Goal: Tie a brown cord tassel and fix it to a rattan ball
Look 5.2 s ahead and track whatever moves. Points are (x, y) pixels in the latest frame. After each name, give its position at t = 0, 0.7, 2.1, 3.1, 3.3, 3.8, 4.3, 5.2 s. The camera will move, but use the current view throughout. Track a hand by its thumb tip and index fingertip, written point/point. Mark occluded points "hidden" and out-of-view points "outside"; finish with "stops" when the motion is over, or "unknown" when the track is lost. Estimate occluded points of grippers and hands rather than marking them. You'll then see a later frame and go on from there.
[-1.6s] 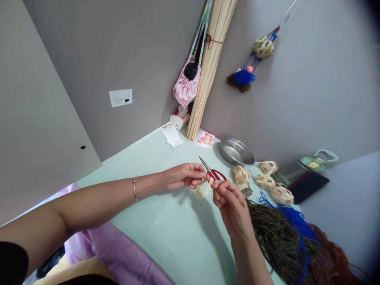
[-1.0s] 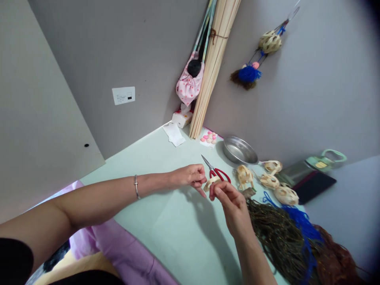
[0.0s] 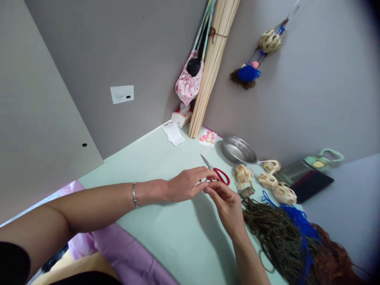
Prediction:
small rattan strip ring: (205, 184) (200, 186) (201, 191) (201, 196) (202, 194) (203, 193) (205, 193) (212, 190)
left hand: (209, 185)/(219, 182) (207, 180)/(205, 183) (210, 180)/(206, 181) (210, 172)/(212, 172) (210, 184)/(211, 184) (211, 185)/(213, 186) (214, 185)/(212, 186) (209, 183)/(204, 183)
right hand: (207, 188)/(206, 189) (209, 188)/(209, 191) (211, 189)/(209, 194) (209, 186)/(209, 190) (211, 186)/(210, 189) (211, 189)/(216, 190) (214, 190)/(210, 189) (220, 182)/(223, 184)

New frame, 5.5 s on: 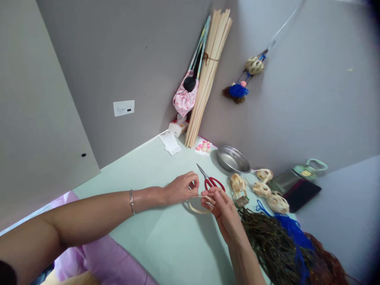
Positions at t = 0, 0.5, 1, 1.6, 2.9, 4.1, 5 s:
small rattan strip ring: (200, 204) (210, 202) (210, 192) (209, 189) hidden hidden hidden
left hand: (198, 191)/(197, 190) (207, 191)/(207, 198) (206, 188)/(202, 191) (204, 181)/(206, 181) (198, 168)/(196, 174) (196, 117)/(195, 119) (198, 113)/(195, 119)
right hand: (213, 192)/(209, 191) (215, 191)/(214, 191) (203, 197)/(208, 181) (205, 195)/(211, 179) (196, 112)/(198, 114) (205, 111)/(204, 115) (199, 119)/(201, 120)

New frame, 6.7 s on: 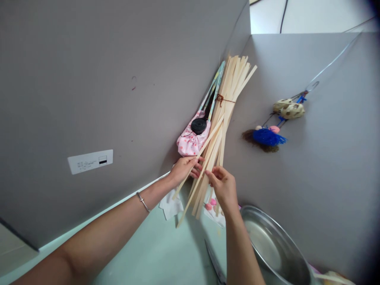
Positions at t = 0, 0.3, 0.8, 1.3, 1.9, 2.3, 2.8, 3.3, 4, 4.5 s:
handful of long flat rattan strips: (198, 157) (198, 158) (204, 158) (206, 159) (205, 159) (204, 156) (204, 159) (204, 158) (204, 154) (205, 152)
left hand: (201, 160)/(205, 161) (199, 161)/(205, 160) (214, 171)/(207, 171) (208, 172)/(205, 170) (212, 176)/(208, 174) (207, 172)/(203, 169) (211, 171)/(208, 172) (212, 170)/(205, 173) (207, 166)/(208, 172) (210, 174)/(204, 171)
right hand: (206, 169)/(209, 175) (215, 169)/(216, 170) (213, 169)/(213, 172) (220, 170)/(218, 172) (218, 168)/(222, 162) (218, 171)/(217, 173) (213, 167)/(210, 170) (209, 171)/(208, 174) (220, 173)/(215, 169) (212, 169)/(212, 170)

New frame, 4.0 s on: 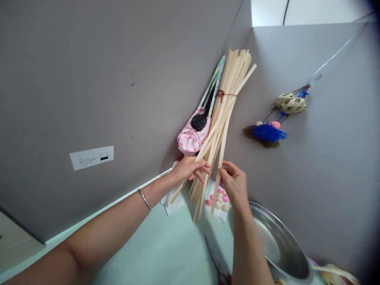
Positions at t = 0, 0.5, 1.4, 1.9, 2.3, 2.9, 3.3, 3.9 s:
handful of long flat rattan strips: (204, 150) (205, 148) (205, 143) stops
left hand: (207, 162)/(209, 168) (210, 170)/(205, 167) (202, 161)/(202, 161) (201, 159)/(201, 161) (199, 159)/(201, 161) (205, 165)/(205, 161) (205, 167)/(200, 166) (206, 163)/(202, 165)
right hand: (220, 169)/(216, 165) (212, 164)/(212, 166) (205, 168)/(204, 171) (212, 168)/(210, 171) (206, 167)/(207, 167) (213, 168)/(215, 167) (208, 167)/(210, 169) (206, 168)/(206, 170)

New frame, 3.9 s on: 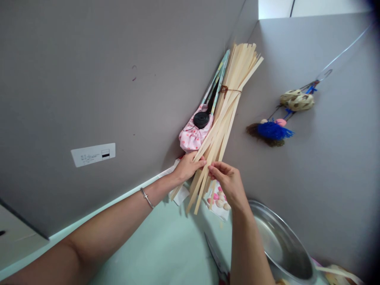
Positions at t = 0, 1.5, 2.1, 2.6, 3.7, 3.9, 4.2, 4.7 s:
handful of long flat rattan strips: (208, 142) (208, 141) (208, 142) (208, 143) (204, 148) (203, 161) (193, 188) (167, 256)
left hand: (208, 162)/(204, 163) (202, 161)/(202, 162) (206, 160)/(209, 161) (205, 161)/(208, 161) (204, 167)/(202, 172) (205, 176)/(202, 182) (193, 210)/(190, 219) outside
right hand: (208, 166)/(208, 168) (225, 167)/(223, 163) (208, 169)/(208, 172) (209, 170)/(210, 171) (205, 167)/(204, 164) (209, 158)/(207, 158) (209, 141)/(210, 141) (240, 143)/(234, 150)

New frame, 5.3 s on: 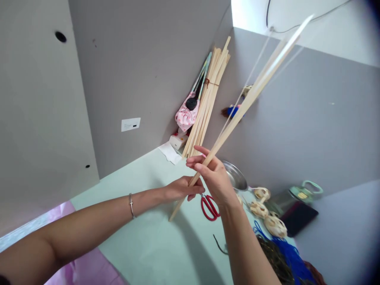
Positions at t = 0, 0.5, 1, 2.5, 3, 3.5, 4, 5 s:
red-handled scissors: (208, 206) (208, 206) (208, 206) (242, 252) (238, 247) (231, 268) (210, 272) (210, 272)
handful of long flat rattan strips: (224, 138) (273, 176) (211, 197) (213, 201) (201, 196) (183, 178) (200, 145) hidden
short rattan strip offcuts: hidden hidden hidden hidden hidden (240, 235) (228, 230) hidden
left hand: (207, 189)/(197, 193) (194, 179)/(187, 190) (232, 202)/(232, 202) (236, 217)/(228, 217) (228, 216)/(219, 217) (230, 198)/(224, 202) (223, 126)/(223, 139) unknown
right hand: (193, 163)/(194, 147) (266, 170)/(258, 172) (245, 197)/(241, 195) (246, 244)/(236, 233) (241, 235)/(230, 231) (222, 252)/(220, 246) (243, 237)/(233, 234) unknown

